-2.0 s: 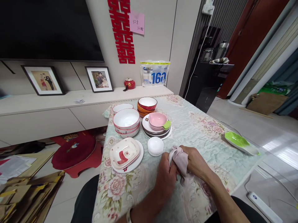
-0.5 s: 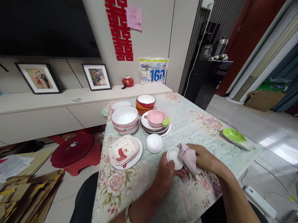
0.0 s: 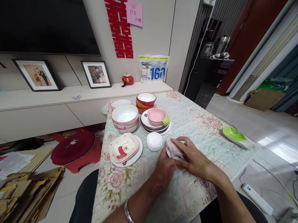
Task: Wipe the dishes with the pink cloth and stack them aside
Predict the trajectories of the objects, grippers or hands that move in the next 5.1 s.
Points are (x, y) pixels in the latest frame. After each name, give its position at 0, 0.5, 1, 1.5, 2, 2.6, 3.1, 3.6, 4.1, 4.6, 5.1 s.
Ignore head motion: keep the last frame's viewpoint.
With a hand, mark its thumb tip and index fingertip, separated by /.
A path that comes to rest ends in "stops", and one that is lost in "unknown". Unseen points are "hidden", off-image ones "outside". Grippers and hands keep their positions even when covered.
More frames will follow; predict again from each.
small white dish: (171, 153) (174, 150) (172, 151) (172, 151) (178, 148) (174, 149) (172, 154) (171, 154) (173, 149) (171, 153) (173, 151)
pink cloth: (176, 149) (179, 151) (182, 155) (180, 153) (189, 151) (185, 146) (178, 151) (177, 151) (186, 157) (175, 151) (179, 149)
left hand: (179, 162)/(179, 145) (184, 159)/(175, 141) (182, 157)/(173, 142) (172, 146)/(177, 147) (176, 149)/(178, 148) (179, 153)/(176, 149) (179, 159)/(177, 157) (178, 159)/(177, 156) (180, 154)/(175, 153) (178, 155)/(175, 155) (177, 153)/(175, 153)
right hand: (178, 161)/(170, 140) (180, 153)/(175, 151) (179, 155)/(171, 151) (177, 158)/(169, 148) (181, 151)/(180, 150) (178, 145)/(177, 139) (177, 143)/(172, 139) (173, 147)/(170, 141) (180, 142)/(175, 140) (172, 150)/(168, 143) (177, 145)/(172, 137)

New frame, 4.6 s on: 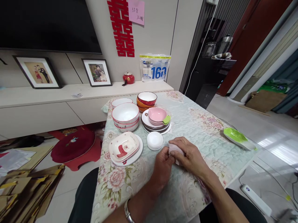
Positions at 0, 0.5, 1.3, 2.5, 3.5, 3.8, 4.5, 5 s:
small white dish: (171, 152) (174, 150) (170, 149) (178, 148) (174, 153) (178, 149) (177, 148) (177, 152)
pink cloth: (176, 151) (180, 149) (179, 152) (191, 158) (181, 154) (190, 159) (188, 156) (187, 157)
right hand: (173, 150)/(168, 143) (178, 145)/(173, 137) (177, 149)/(173, 146) (185, 140)/(181, 140) (177, 148)/(171, 142) (185, 140)/(180, 139) (184, 140)/(179, 137) (182, 142)/(180, 142)

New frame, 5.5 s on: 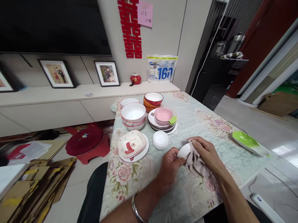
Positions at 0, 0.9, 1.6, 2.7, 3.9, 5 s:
small white dish: (184, 151) (182, 152) (178, 150) (182, 151) (178, 154) (182, 148)
pink cloth: (196, 160) (195, 160) (189, 157) (193, 161) (186, 158) (198, 162)
left hand: (188, 159)/(183, 159) (186, 158)/(183, 158) (183, 152)/(182, 151) (187, 157)/(184, 158) (185, 157)/(184, 157) (181, 150)/(183, 145)
right hand: (190, 140)/(187, 141) (188, 141)/(187, 141) (182, 150)/(182, 148) (189, 141)/(186, 142) (181, 149)/(176, 145) (191, 147)/(189, 144)

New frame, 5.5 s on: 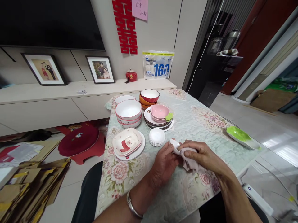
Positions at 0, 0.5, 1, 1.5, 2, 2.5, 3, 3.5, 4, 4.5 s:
small white dish: (175, 145) (175, 151) (175, 147) (175, 146) (178, 153) (177, 147) (179, 152) (178, 152) (180, 159) (175, 153)
pink cloth: (189, 159) (182, 150) (185, 160) (185, 157) (179, 148) (190, 162) (181, 146) (189, 153) (186, 156) (180, 153)
left hand: (173, 144)/(176, 140) (170, 140)/(181, 144) (178, 147)/(179, 140) (178, 147)/(177, 138) (176, 145)/(182, 147) (183, 153)/(177, 138) (176, 144)/(182, 147) (175, 145)/(180, 149) (178, 146)/(184, 153) (177, 155)/(179, 155)
right hand: (183, 152)/(178, 152) (182, 148)/(179, 144) (180, 150)/(180, 154) (178, 150)/(176, 149) (180, 147)/(176, 146) (180, 149)/(177, 148) (182, 145)/(177, 137) (187, 139)/(181, 136) (181, 147)/(174, 143) (182, 147)/(176, 144)

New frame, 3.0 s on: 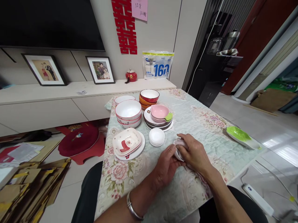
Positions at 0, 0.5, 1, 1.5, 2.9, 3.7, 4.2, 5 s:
small white dish: (179, 152) (178, 152) (179, 159) (175, 153) (173, 151) (173, 150) (173, 150) (176, 148)
pink cloth: (181, 146) (189, 153) (186, 156) (179, 153) (178, 148) (177, 148) (189, 160) (186, 158)
left hand: (176, 144)/(182, 147) (175, 145)/(180, 149) (178, 146)/(184, 153) (177, 155)/(179, 155) (174, 153)/(176, 154) (172, 153)/(175, 154) (175, 153)/(175, 148) (185, 157)/(177, 137)
right hand: (181, 145)/(176, 137) (187, 140)/(181, 136) (180, 147)/(174, 143) (182, 147)/(175, 144) (182, 147)/(175, 145) (180, 147)/(175, 146) (181, 147)/(183, 153) (178, 146)/(175, 145)

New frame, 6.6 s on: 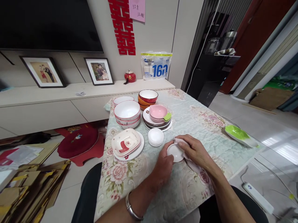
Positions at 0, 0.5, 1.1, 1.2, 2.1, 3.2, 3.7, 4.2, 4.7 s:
small white dish: (176, 152) (174, 150) (173, 149) (174, 148) (174, 149) (174, 150) (213, 129) (239, 131) (234, 132)
pink cloth: (189, 157) (178, 148) (180, 151) (177, 145) (176, 147) (183, 157) (185, 152) stops
left hand: (176, 159)/(176, 141) (176, 154)/(179, 152) (173, 149)/(175, 151) (174, 150)/(175, 151) (171, 151)/(173, 153) (178, 149)/(178, 150) (183, 156)/(180, 149) (183, 158)/(181, 151) (184, 158)/(182, 151)
right hand: (180, 142)/(175, 139) (180, 145)/(172, 141) (178, 144)/(174, 143) (180, 143)/(174, 139) (178, 145)/(172, 142) (179, 142)/(178, 149) (221, 128)/(219, 132) (249, 133)/(248, 133) (243, 133)/(245, 135)

